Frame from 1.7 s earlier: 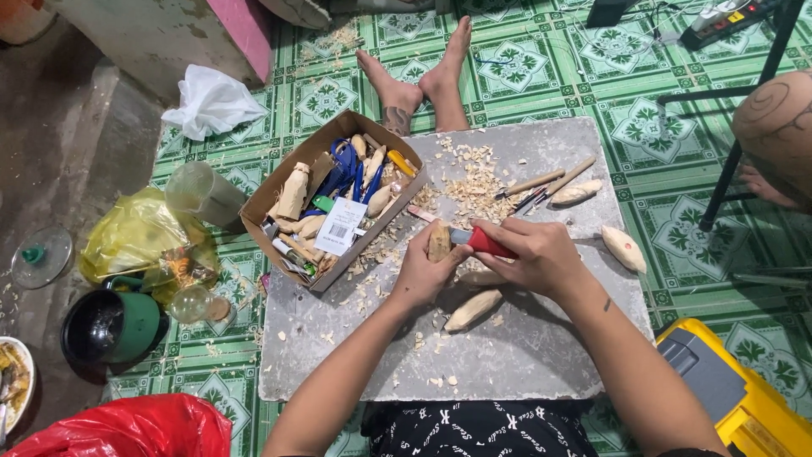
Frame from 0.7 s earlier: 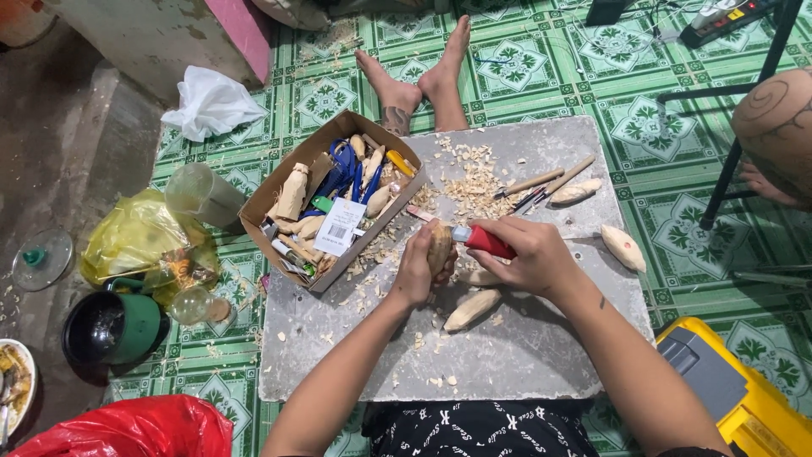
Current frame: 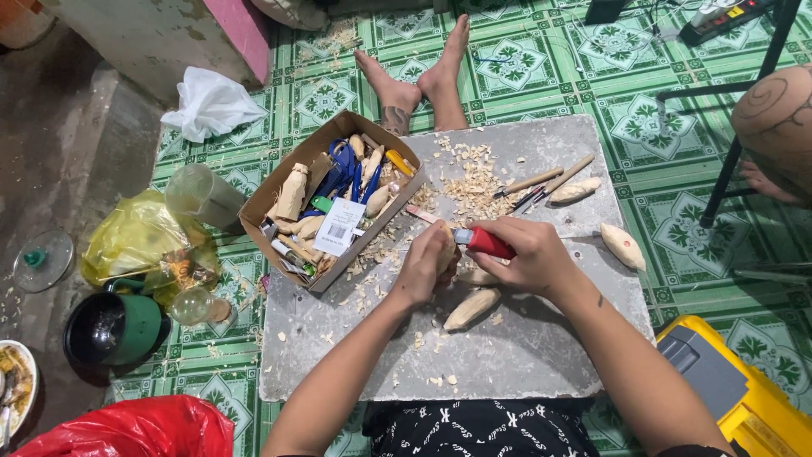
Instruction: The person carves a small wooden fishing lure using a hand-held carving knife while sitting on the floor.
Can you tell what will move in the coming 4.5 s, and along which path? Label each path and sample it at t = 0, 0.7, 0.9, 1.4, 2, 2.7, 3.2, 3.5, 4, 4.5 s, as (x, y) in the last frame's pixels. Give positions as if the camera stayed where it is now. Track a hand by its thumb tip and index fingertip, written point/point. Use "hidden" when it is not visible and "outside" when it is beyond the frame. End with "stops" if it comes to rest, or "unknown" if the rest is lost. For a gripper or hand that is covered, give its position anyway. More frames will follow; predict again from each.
left hand: (440, 229)/(449, 247) (469, 251)/(459, 253) (472, 259)/(465, 241) (460, 258)/(465, 235) (481, 259)/(466, 250) (473, 251)/(450, 256) (478, 250)/(453, 255) (481, 255)/(457, 260) (471, 248)/(454, 258) (471, 249)/(454, 260)

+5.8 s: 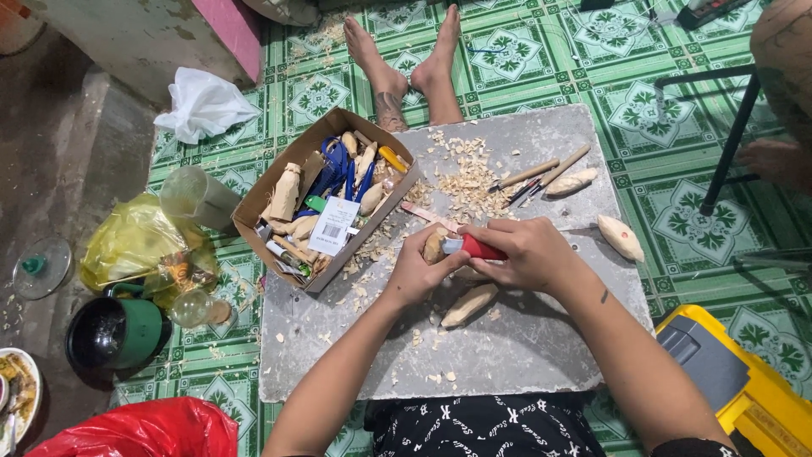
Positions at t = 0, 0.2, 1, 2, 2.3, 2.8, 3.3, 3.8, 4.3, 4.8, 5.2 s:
left hand: (478, 257)/(462, 252) (478, 257)/(456, 258) (470, 247)/(451, 254) (471, 248)/(454, 251) (470, 253)/(452, 255) (475, 248)/(452, 256) (473, 255)/(458, 252) (472, 257)/(449, 263) stops

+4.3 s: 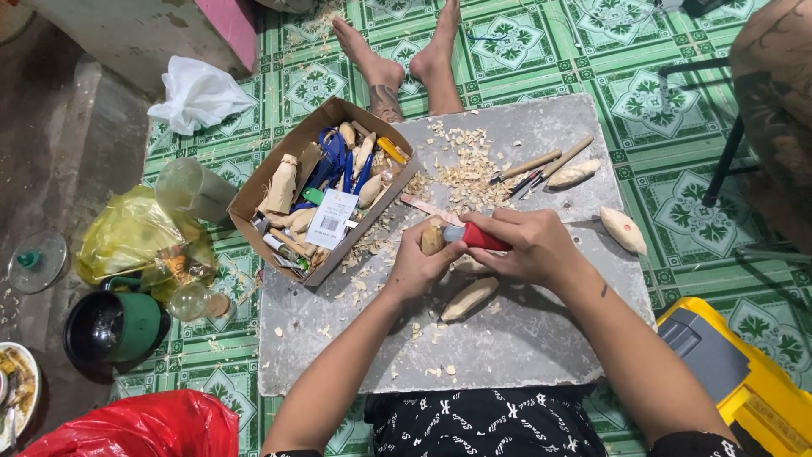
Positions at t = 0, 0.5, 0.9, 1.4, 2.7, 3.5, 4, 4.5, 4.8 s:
left hand: (480, 249)/(457, 254) (473, 252)/(454, 255) (472, 240)/(452, 255) (458, 240)/(453, 243) (475, 255)/(456, 255) (467, 245)/(440, 252) (467, 239)/(441, 248) (474, 250)/(458, 240) (477, 252)/(462, 247)

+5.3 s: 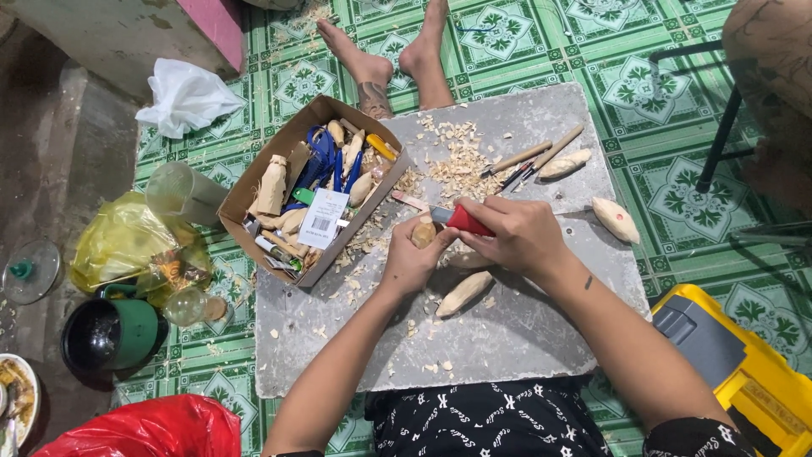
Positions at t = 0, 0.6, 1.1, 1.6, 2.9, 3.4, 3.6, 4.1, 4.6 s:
right hand: (462, 233)/(461, 207) (459, 245)/(454, 221) (458, 247)/(452, 221) (461, 241)/(457, 217) (461, 244)/(456, 219) (461, 234)/(457, 210) stops

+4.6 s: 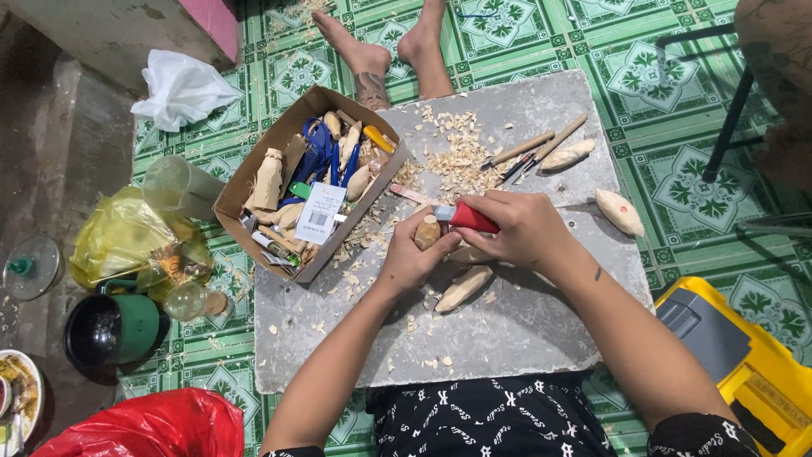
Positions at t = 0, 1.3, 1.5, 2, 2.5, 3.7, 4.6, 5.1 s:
left hand: (467, 236)/(451, 239) (465, 239)/(449, 227) (465, 239)/(447, 224) (468, 240)/(449, 223) (471, 247)/(451, 235) (466, 236)/(440, 241) (460, 229)/(434, 235) (465, 240)/(446, 232)

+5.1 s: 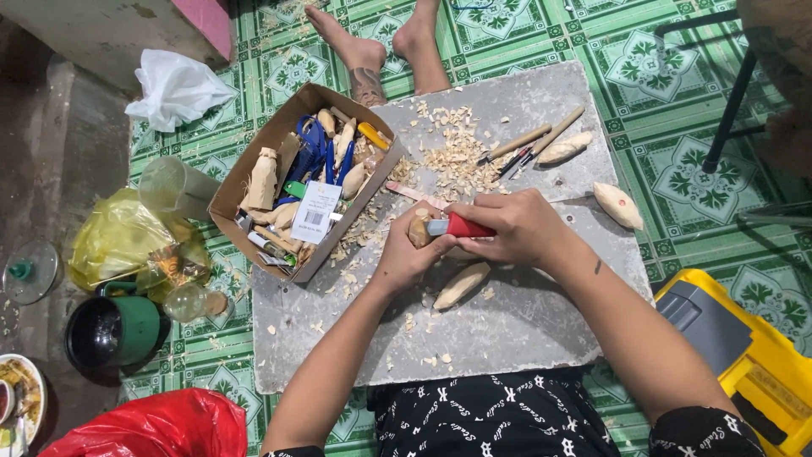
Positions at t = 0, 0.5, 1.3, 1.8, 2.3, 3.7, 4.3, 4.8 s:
left hand: (462, 236)/(443, 228) (462, 238)/(443, 236) (456, 223)/(437, 240) (462, 233)/(445, 229) (465, 240)/(444, 238) (466, 245)/(442, 230) (464, 229)/(436, 243) (445, 220)/(439, 232)

